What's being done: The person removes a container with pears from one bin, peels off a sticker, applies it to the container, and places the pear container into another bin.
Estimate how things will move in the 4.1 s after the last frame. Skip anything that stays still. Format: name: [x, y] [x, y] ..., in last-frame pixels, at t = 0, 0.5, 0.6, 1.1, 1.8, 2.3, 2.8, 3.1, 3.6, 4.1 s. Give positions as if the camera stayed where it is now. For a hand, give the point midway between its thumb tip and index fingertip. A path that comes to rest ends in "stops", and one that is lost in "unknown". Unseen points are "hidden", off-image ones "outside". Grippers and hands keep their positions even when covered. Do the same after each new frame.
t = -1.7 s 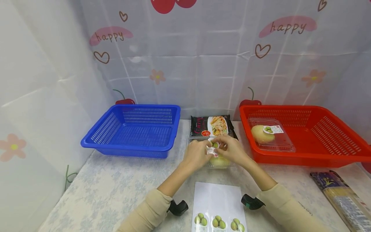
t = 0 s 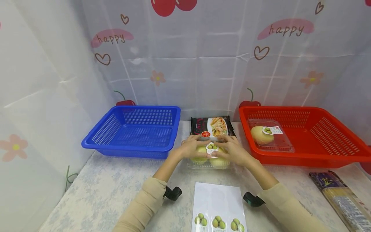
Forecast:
clear plastic container with two pears: [209, 154] [209, 155] [209, 155] [209, 155] [210, 159] [211, 161] [212, 161] [213, 157] [217, 148] [224, 134]
white sticker with green fruit picture: [212, 150] [212, 151] [212, 151] [212, 150] [212, 152] [214, 151] [214, 152] [214, 147] [217, 138] [225, 127]
left hand: [212, 148] [211, 146] [211, 145] [209, 144] [202, 145] [200, 153] [200, 160] [201, 159] [204, 155] [213, 147]
right hand: [214, 148] [216, 154] [215, 155] [225, 163] [223, 174] [228, 168] [228, 165] [230, 161] [237, 152] [246, 139]

